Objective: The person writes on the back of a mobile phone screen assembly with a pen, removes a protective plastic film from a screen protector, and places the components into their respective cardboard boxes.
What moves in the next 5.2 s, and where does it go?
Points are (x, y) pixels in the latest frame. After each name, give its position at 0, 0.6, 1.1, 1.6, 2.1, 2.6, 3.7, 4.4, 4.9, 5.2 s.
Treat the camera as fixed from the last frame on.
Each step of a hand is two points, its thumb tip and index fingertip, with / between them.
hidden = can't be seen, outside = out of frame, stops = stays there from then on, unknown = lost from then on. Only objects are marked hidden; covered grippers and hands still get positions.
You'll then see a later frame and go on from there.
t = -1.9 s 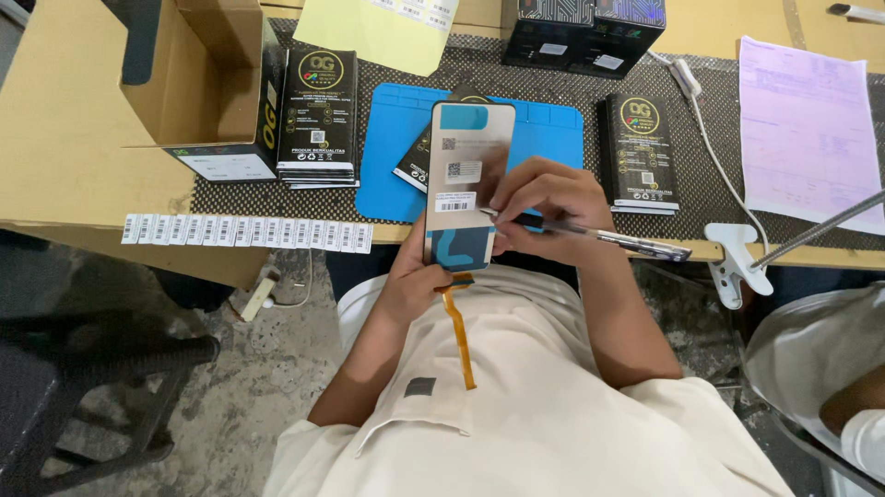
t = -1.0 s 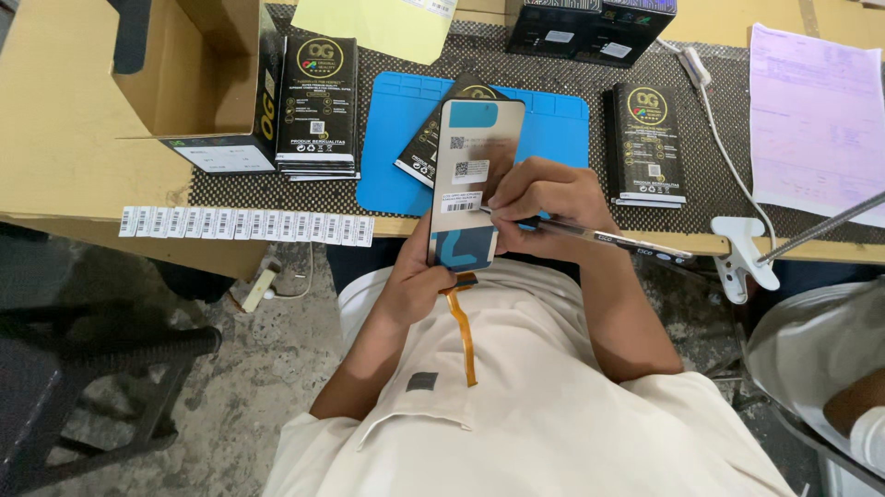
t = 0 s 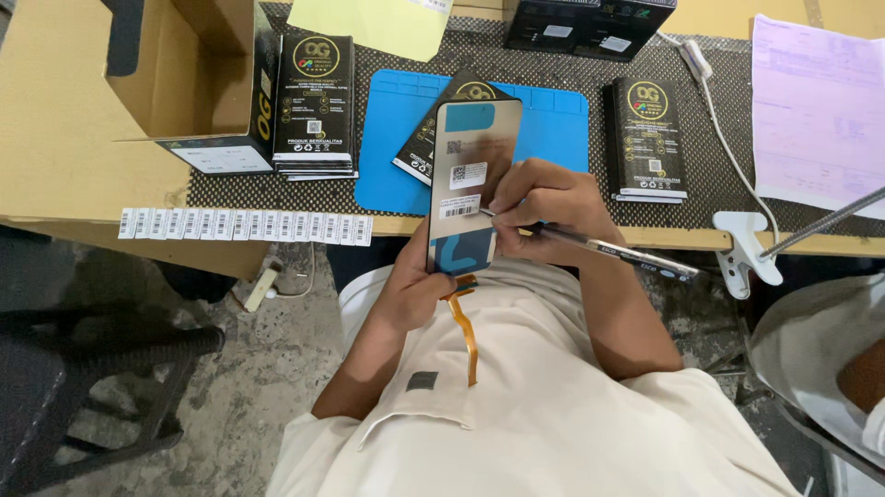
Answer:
phone screen assembly with orange cable: (472, 186) (472, 182) (470, 185) (472, 184) (472, 184) (473, 185) (473, 184) (463, 176) (492, 146) (583, 128)
pen: (589, 243) (588, 235) (590, 237) (588, 234) (588, 233) (591, 235) (591, 234) (574, 145) (606, 118) (606, 118)
left hand: (450, 288)/(460, 216) (457, 288)/(461, 212) (456, 287)/(460, 209) (457, 288)/(460, 210) (452, 286)/(459, 211) (455, 288)/(461, 214) (455, 288)/(462, 212) (456, 289)/(471, 196) (493, 234)/(495, 167) (530, 204)/(561, 147)
right hand: (485, 231)/(506, 236) (490, 225)/(507, 227) (486, 226)/(506, 231) (489, 227)/(506, 227) (485, 227)/(505, 232) (486, 231)/(504, 230) (488, 229)/(505, 230) (561, 184)/(569, 175) (567, 225)/(557, 184) (558, 193)/(561, 167)

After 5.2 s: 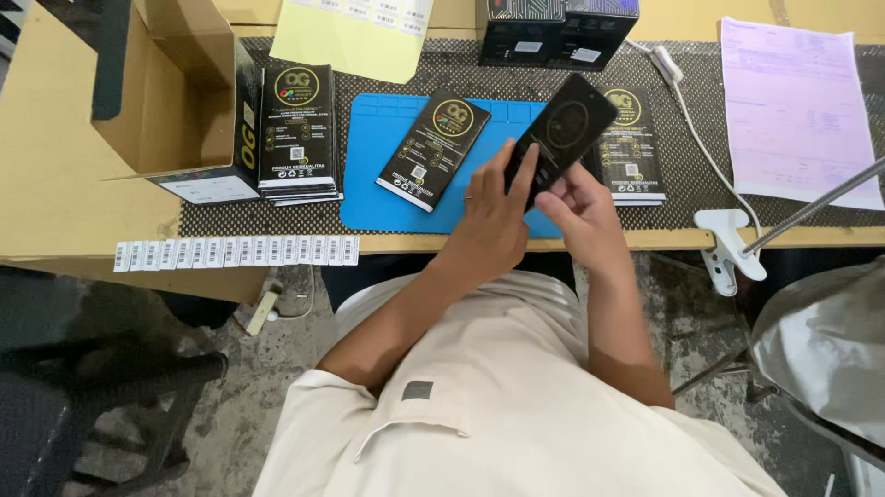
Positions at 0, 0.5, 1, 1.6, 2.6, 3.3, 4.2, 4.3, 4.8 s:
phone screen assembly with orange cable: (560, 138) (608, 146) (667, 140) hidden hidden hidden hidden hidden hidden
black OG packaging sleeve: (434, 149) (461, 144) (517, 202) (532, 191) (307, 160) (294, 130) stops
black OG packaging sleeve: (629, 142) (629, 142) (629, 142) (629, 142) (629, 142) (485, 229) (427, 187) (393, 152) (402, 156)
phone screen assembly with orange cable: hidden hidden hidden hidden hidden hidden (611, 182) (635, 171) (604, 190)
left hand: (514, 214)/(537, 158) (482, 177)/(450, 109) (521, 248)/(522, 161) (553, 249)/(486, 146) (300, 203)/(292, 194) (484, 292)/(453, 207) (427, 246)/(388, 184) (422, 227)/(367, 169) (434, 235)/(422, 201)
right hand: (542, 201)/(544, 176) (595, 192)/(601, 177) (623, 201)/(642, 167) (500, 278)/(523, 196) (650, 158)/(676, 132) (561, 218)/(576, 220) (656, 206)/(632, 201) (682, 200)/(654, 196) (655, 212)/(642, 221)

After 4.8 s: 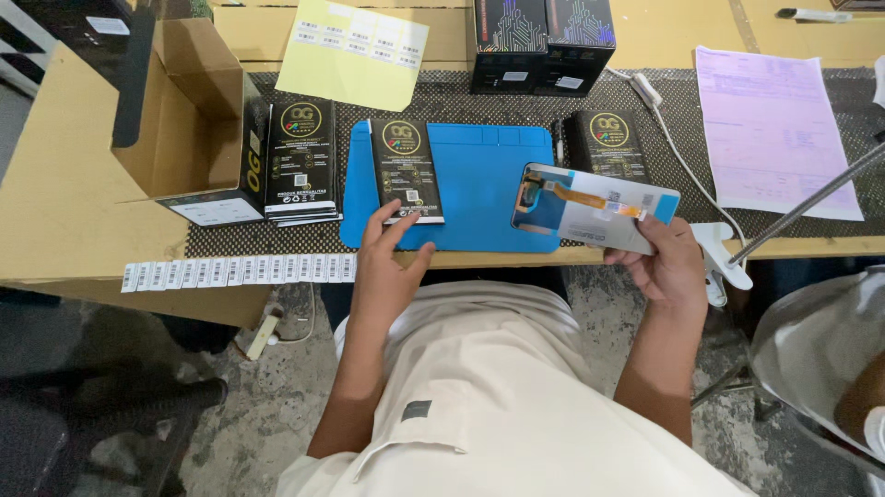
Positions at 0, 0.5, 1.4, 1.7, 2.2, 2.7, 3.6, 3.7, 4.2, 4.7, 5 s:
phone screen assembly with orange cable: (595, 208) (547, 211) (490, 89) (503, 77) (505, 67) (486, 98) (393, 82) (390, 80) (451, 96) (454, 109) (457, 114)
left hand: (432, 253)/(420, 221) (493, 266)/(535, 222) (489, 208)/(487, 102) (492, 171)/(510, 98) (490, 163)/(473, 79) (479, 187)/(483, 110) (395, 146)/(379, 76) (391, 139)/(369, 71) (450, 172)/(448, 99) (443, 190)/(450, 106) (450, 218)/(457, 120)
right hand: (644, 228)/(632, 237) (561, 176)/(576, 188) (495, 205)/(511, 237) (528, 198)/(522, 220) (505, 205)/(509, 194) (481, 226)/(489, 223) (454, 289)/(447, 244) (458, 282)/(464, 242) (468, 263)/(466, 254) (486, 269)/(482, 270) (488, 282)/(482, 275)

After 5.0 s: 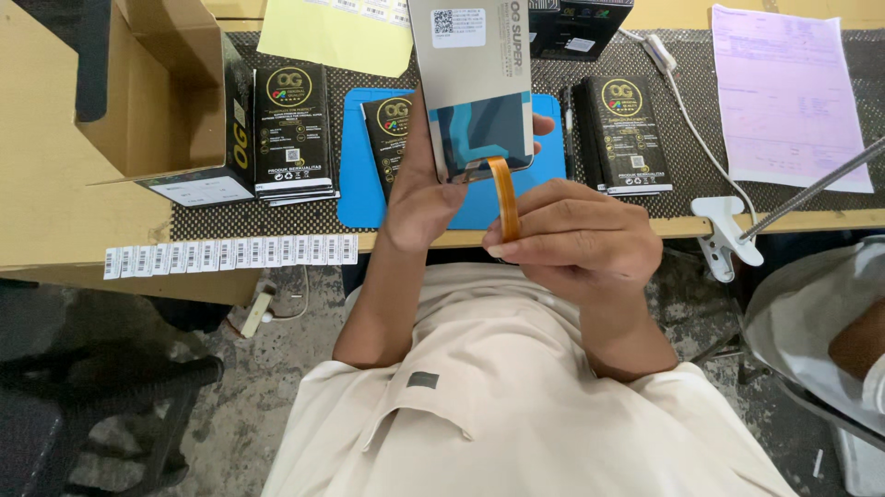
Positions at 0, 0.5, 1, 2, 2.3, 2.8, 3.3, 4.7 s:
phone screen assembly with orange cable: (473, 72) (483, 68) (488, 57) (502, 73) (519, 102) (554, 172) (543, 144) (544, 127)
left hand: (465, 193)/(471, 79) (492, 171)/(475, 78) (487, 138)/(467, 67) (501, 170)/(491, 84) (513, 200)/(521, 144) (527, 248)/(544, 214) (519, 223)/(516, 140) (529, 241)/(547, 227)
right hand: (508, 264)/(502, 256) (513, 226)/(513, 224) (478, 172)/(558, 51) (520, 198)/(525, 162) (540, 191)/(513, 166) (604, 137)/(566, 72) (608, 93)/(596, 32) (550, 116)/(544, 66)

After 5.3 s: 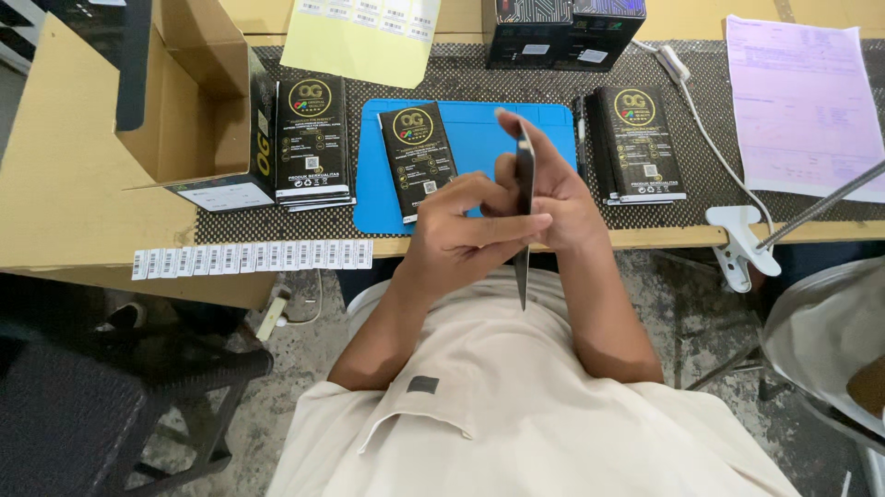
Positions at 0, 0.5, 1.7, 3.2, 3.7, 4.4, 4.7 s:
phone screen assembly with orange cable: (526, 207) (509, 196) (503, 130) (486, 185) stops
printed translucent protective film: hidden hidden (503, 130) (491, 270) stops
left hand: (542, 237)/(546, 229) (501, 213)/(506, 186) (473, 212)/(468, 194) (418, 252)/(416, 222) stops
right hand: (526, 217)/(505, 120) (509, 202)/(512, 121) (582, 99)/(588, 96) (583, 270)/(577, 265) stops

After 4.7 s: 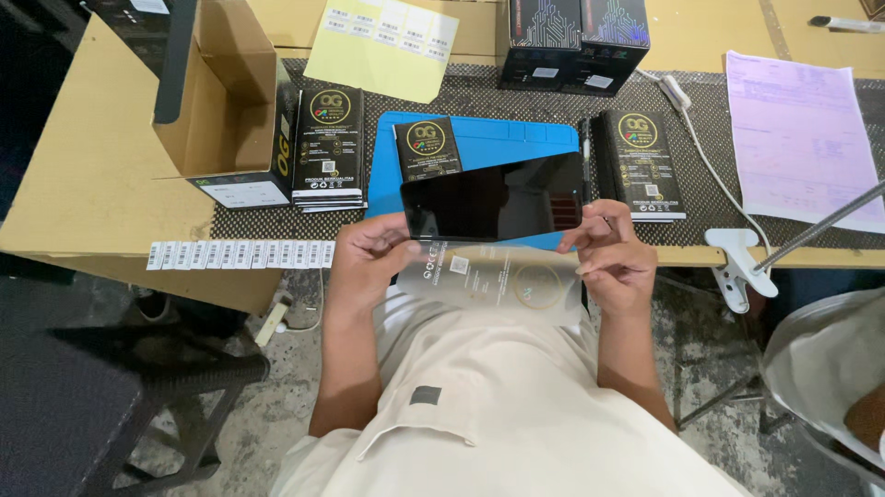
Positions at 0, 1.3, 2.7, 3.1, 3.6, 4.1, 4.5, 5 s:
phone screen assembly with orange cable: (494, 199) (502, 210) (497, 222) (511, 226) (515, 241) (489, 151) (484, 114) (492, 122)
printed translucent protective film: (492, 280) (505, 210) (503, 225) (516, 207) (533, 232) (492, 148) (484, 114) (492, 122)
left hand: (426, 256)/(426, 228) (430, 255)/(432, 230) (411, 201)/(421, 219) (430, 213)/(437, 205) (455, 223)/(458, 223) (428, 198)/(420, 184) (458, 210)/(432, 192) (467, 224)/(436, 207)
right hand: (586, 283)/(582, 277) (604, 239)/(605, 218) (587, 228)/(592, 223) (614, 187)/(614, 184) (624, 240)/(625, 250) (615, 241)/(613, 245) (498, 271)/(484, 238) (490, 254)/(466, 201)

